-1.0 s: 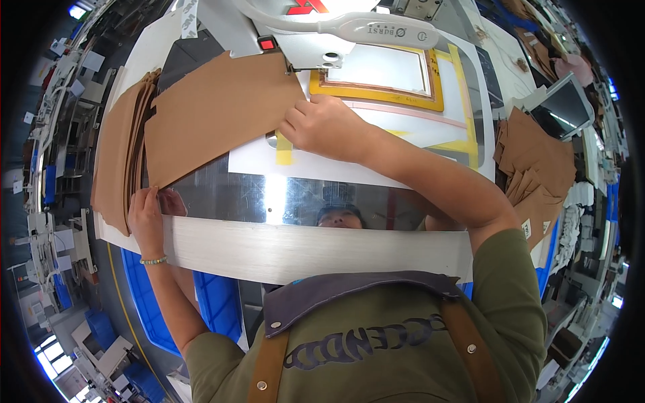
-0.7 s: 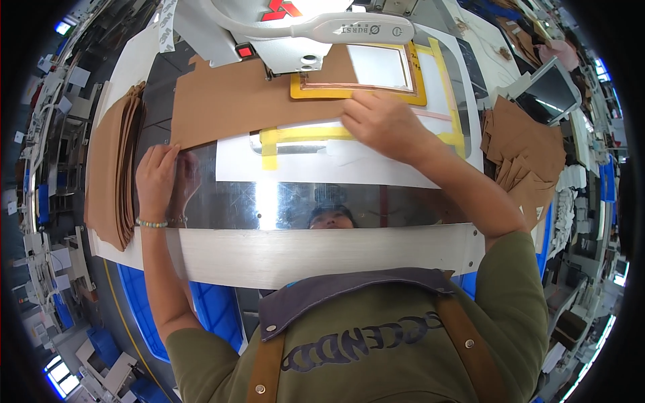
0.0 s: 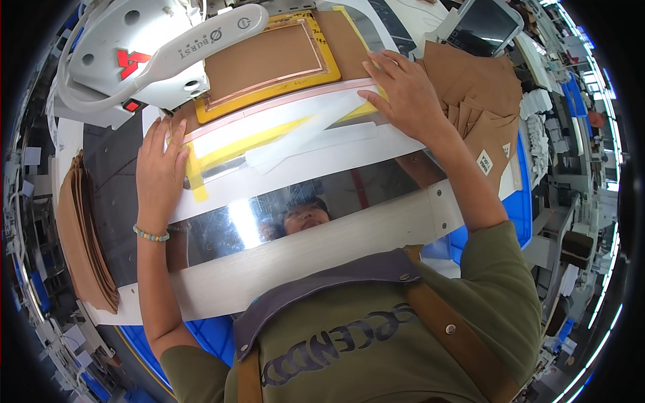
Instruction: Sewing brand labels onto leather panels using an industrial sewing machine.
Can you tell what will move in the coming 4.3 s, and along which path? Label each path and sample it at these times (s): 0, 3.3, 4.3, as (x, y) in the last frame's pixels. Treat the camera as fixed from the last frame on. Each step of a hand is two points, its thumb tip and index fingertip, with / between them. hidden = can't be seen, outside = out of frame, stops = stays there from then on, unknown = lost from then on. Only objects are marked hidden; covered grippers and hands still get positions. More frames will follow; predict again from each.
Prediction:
large brown panel: (267, 65) (302, 37) (302, 37)
small brown piece with brand label: hidden (312, 35) (255, 72)
right hand: (365, 93)/(370, 71) (340, 42)/(327, 34) (249, 75)/(231, 74)

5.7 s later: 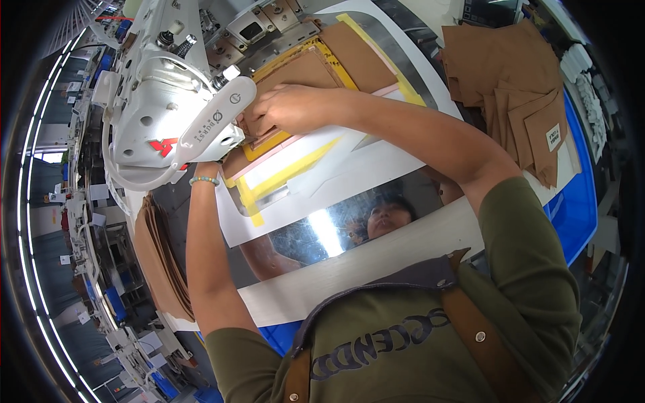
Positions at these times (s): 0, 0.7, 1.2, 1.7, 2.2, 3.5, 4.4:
small brown piece with brand label: (287, 86) (299, 132) (299, 140) (297, 150) (296, 151) (272, 158) (287, 157)
left hand: (234, 121)/(232, 113) (218, 147)/(218, 138) (227, 174)/(233, 168) (271, 176)/(276, 158) (296, 172)/(294, 143) (317, 162)/(310, 135) (327, 139)/(321, 116)
right hand: (279, 128)/(260, 136) (281, 121)/(266, 124) (281, 135)/(270, 140) (367, 117)/(348, 107) (374, 114)/(349, 101) (348, 115)/(328, 114) (394, 119)/(372, 111)

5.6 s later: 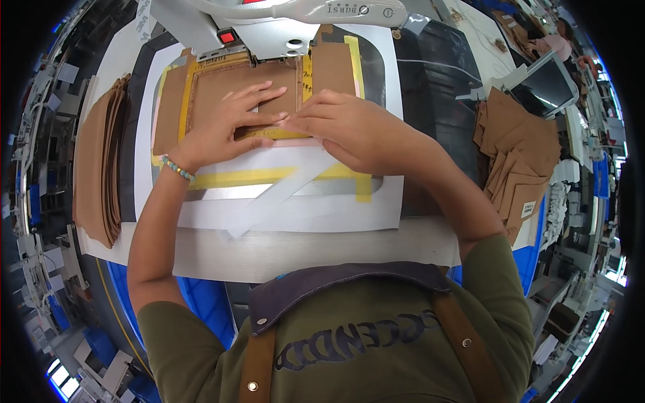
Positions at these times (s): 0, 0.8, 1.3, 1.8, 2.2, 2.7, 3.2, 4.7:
large brown panel: (331, 73) (331, 73) (331, 73) (331, 73) (331, 73) (268, 75) (207, 82) hidden
small brown piece with brand label: (244, 89) (221, 81) (207, 74) (182, 84) (182, 84) (250, 55) (181, 76) hidden
translucent white paper strip: (277, 196) (277, 196) (277, 196) (277, 196) (277, 196) (259, 135) (290, 151) (316, 154)
left hand: (266, 144)/(286, 117) (257, 107)/(267, 88) (223, 83)/(222, 82) (153, 91)/(151, 76) (161, 92)/(160, 72) (197, 79)/(189, 67) (145, 87)/(152, 91) (99, 189)/(99, 173)
right hand: (324, 139)/(292, 124) (337, 356)/(331, 370) (298, 378)/(287, 388) (248, 222)/(222, 183) (227, 188)/(213, 151) (274, 139)/(277, 129) (279, 126)/(283, 117) (305, 31)/(312, 36)

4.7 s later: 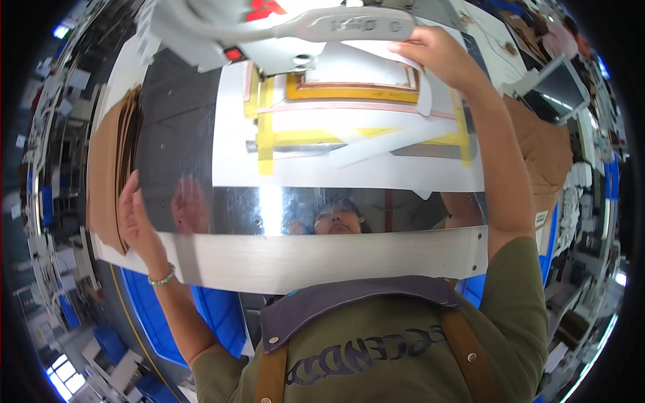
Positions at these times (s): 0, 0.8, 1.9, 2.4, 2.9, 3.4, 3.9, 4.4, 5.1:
large brown panel: (106, 169) (106, 169) (106, 169) (106, 169) (103, 168) (104, 159) (202, 110) (224, 105) (383, 68)
white backing sheet: (378, 55) (344, 72) (350, 66) (371, 69) (371, 69) (371, 69) (371, 69) (371, 69) hidden
left hand: (136, 194)/(134, 176) (309, 134)/(296, 93) (303, 129)/(289, 93) (136, 114)/(130, 106) (120, 139)/(118, 137) (89, 146)/(91, 145) (234, 148)/(250, 132) (164, 175)/(168, 158) (270, 114)/(289, 94)
right hand: (391, 50)/(391, 54) (336, 80)/(344, 76) (404, 84)/(397, 91) (452, 90)/(440, 89) (451, 87)/(440, 85) (448, 84)/(436, 82) (322, 139)/(307, 130) (308, 127)/(309, 126) (464, 123)/(461, 116)

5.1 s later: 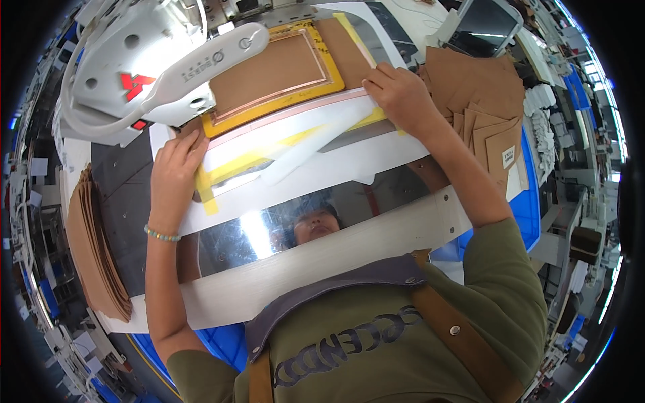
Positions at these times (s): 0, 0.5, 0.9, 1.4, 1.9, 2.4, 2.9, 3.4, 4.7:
small brown piece with brand label: hidden hidden hidden hidden hidden hidden hidden (460, 69) (259, 82)
left hand: (194, 161)/(203, 137) (198, 169)/(193, 142) (208, 175)/(194, 146) (193, 180)/(189, 150) (187, 178)/(184, 148) (184, 178)/(182, 148) (185, 180)/(182, 150) (190, 179)/(186, 148) (208, 114)/(220, 95)
right hand: (378, 94)/(373, 89) (369, 117)/(370, 86) (370, 117)/(367, 87) (367, 117)/(370, 84) (519, 158)/(520, 152) (477, 162)/(503, 129) (474, 114)/(489, 116) (460, 51)/(466, 42) (263, 74)/(254, 75)

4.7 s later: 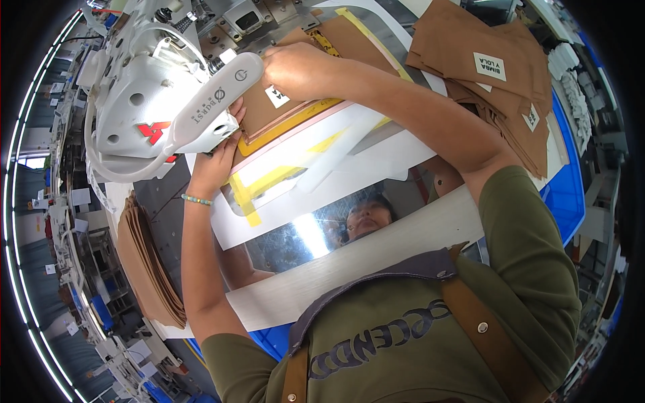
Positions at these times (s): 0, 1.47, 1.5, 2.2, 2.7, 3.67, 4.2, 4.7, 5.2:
small brown piece with brand label: (280, 93) (282, 85) (285, 84) (287, 108) (300, 126) (310, 128) (306, 130) (287, 138) (257, 157)
left hand: (238, 130)/(246, 111) (222, 118)/(228, 106) (224, 116)/(230, 104) (213, 140)/(213, 128) (220, 176)/(223, 167) (282, 172)/(285, 142) (299, 162)/(291, 133) (300, 160)/(292, 134) (292, 163)/(285, 137)
right hand: (283, 84)/(274, 86) (272, 125)/(256, 132) (272, 125)/(256, 132) (263, 108)/(249, 114) (271, 129)/(260, 136) (364, 105)/(344, 93) (362, 102)/(341, 91) (340, 113)/(320, 104) (313, 126)/(298, 119)

